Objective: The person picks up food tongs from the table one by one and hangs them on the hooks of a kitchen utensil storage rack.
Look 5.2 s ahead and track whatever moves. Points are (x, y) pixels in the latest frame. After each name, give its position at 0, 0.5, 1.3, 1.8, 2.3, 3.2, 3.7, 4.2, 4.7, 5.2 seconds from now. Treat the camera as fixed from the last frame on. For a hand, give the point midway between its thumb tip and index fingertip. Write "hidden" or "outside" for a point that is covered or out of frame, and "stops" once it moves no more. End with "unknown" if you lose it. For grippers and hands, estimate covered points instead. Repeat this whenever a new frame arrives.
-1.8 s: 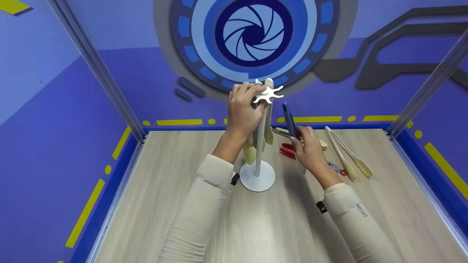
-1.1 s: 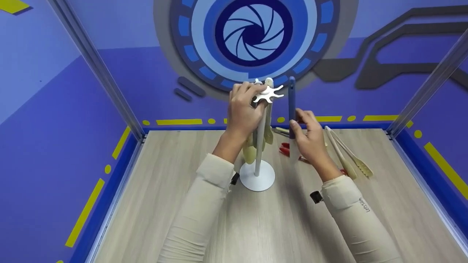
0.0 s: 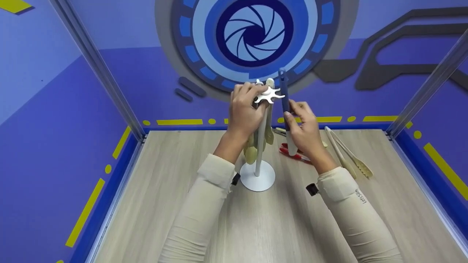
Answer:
navy blue tongs with grey tips: (287, 110) (283, 113) (278, 116) (281, 115) (281, 115) (283, 115) (275, 113) stops
right hand: (288, 109) (283, 111) (278, 115) (282, 115) (282, 115) (284, 115) (311, 113) (349, 134) (339, 158) (334, 170)

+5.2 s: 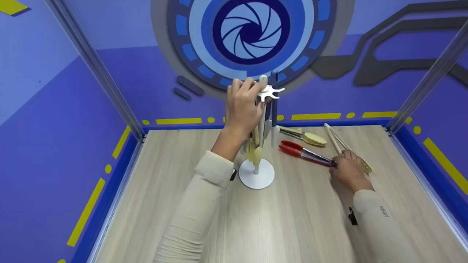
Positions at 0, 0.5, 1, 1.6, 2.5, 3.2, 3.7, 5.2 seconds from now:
red and steel tongs: (309, 155) (308, 154) (308, 151) (308, 143) (302, 143) (292, 139) (285, 131) (280, 122)
right hand: (334, 166) (334, 167) (334, 164) (324, 148) (316, 133) (301, 127) (292, 116) (281, 99)

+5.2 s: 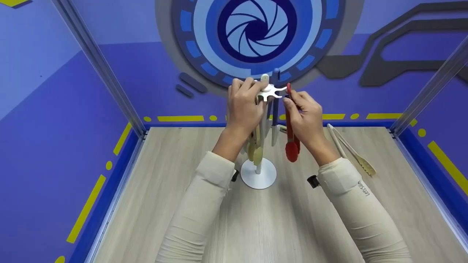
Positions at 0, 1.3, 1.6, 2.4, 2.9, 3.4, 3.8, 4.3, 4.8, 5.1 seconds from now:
red and steel tongs: (290, 124) (280, 128) (277, 128) (274, 139) (272, 144) (271, 144) (276, 139) (275, 125) (274, 122) (274, 122)
right hand: (287, 99) (278, 103) (276, 104) (274, 104) (274, 103) (274, 103) (275, 102) (277, 109) (285, 114) (293, 125)

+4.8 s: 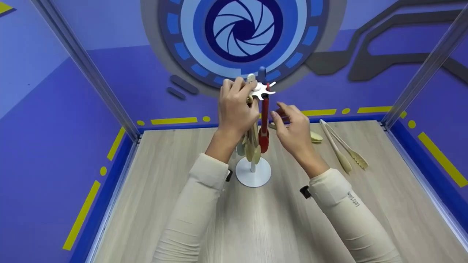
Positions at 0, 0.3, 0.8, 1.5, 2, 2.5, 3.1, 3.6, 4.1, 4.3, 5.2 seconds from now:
cream plastic tongs: (341, 147) (341, 147) (341, 147) (336, 142) (338, 142) (337, 142) (338, 142) (340, 142) (338, 142) (337, 143) (337, 132)
right hand: (275, 111) (283, 122) (313, 134) (335, 143) (341, 152) (341, 154) (344, 155) (346, 155) (342, 155) (341, 157) (338, 141)

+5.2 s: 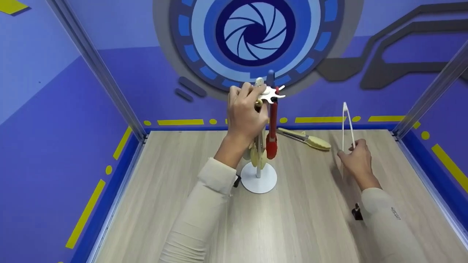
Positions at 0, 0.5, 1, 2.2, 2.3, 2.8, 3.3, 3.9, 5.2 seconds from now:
cream plastic tongs: (348, 141) (330, 134) (310, 134) (298, 133) (298, 133) (294, 133) (289, 132) (280, 131) (279, 129)
right hand: (348, 150) (330, 144) (309, 147) (297, 146) (297, 146) (294, 146) (287, 146) (275, 145) (274, 143)

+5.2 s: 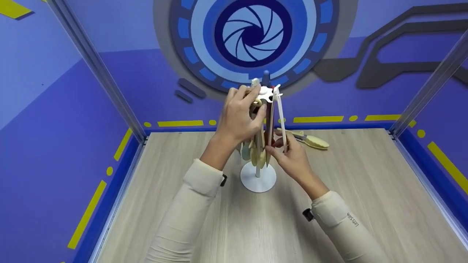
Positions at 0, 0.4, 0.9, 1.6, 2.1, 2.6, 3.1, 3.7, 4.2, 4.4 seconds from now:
right hand: (272, 142) (286, 144) (317, 141) (322, 139) (312, 139) (305, 142) (303, 149) (304, 150) stops

